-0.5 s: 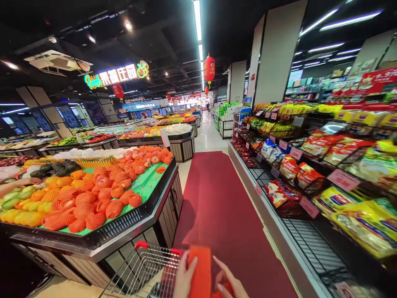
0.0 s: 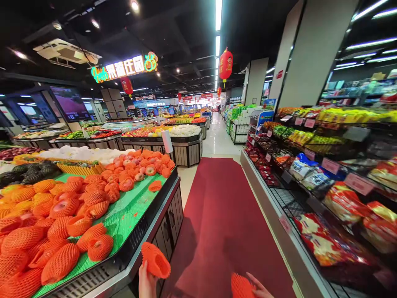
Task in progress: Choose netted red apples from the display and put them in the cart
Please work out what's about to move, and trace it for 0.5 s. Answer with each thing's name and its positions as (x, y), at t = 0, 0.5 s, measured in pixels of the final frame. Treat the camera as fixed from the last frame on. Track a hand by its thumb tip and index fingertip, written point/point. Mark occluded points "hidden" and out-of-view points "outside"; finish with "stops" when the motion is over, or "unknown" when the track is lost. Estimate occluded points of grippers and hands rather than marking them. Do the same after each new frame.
orange foam fruit net: outside (178, 213)

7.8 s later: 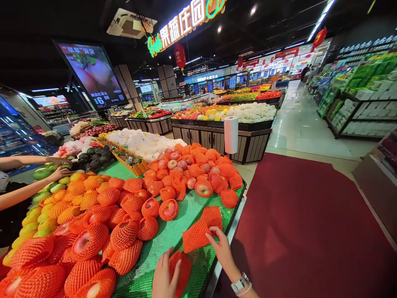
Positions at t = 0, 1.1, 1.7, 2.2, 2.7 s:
orange foam fruit net: (179, 272) (194, 280) stops
orange foam fruit net: (196, 237) (203, 247) (201, 253) (211, 259) (231, 252)
right hand: (206, 233)/(206, 233) (214, 238)/(212, 239) (217, 251)/(211, 258) (213, 265)/(214, 276) unknown

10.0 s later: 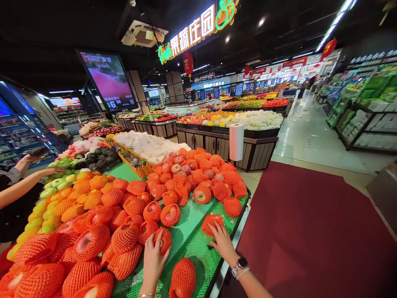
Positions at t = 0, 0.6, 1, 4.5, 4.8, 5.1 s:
orange foam fruit net: (213, 224) (220, 222) (211, 235) hidden hidden (249, 257)
red apple: hidden hidden hidden hidden (230, 235) (234, 252)
right hand: (216, 242)/(208, 225) (229, 219)/(225, 216) (224, 231)/(216, 229) unknown

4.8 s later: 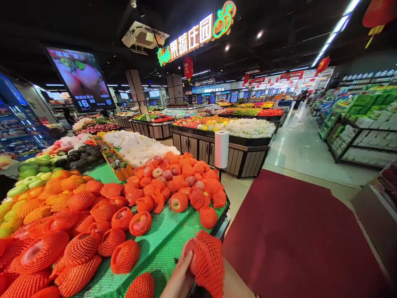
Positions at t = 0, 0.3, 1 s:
red apple: (191, 251) (195, 270) (202, 281)
left hand: (190, 255)/(195, 238) (194, 277)/(196, 256) (195, 282)/(188, 258)

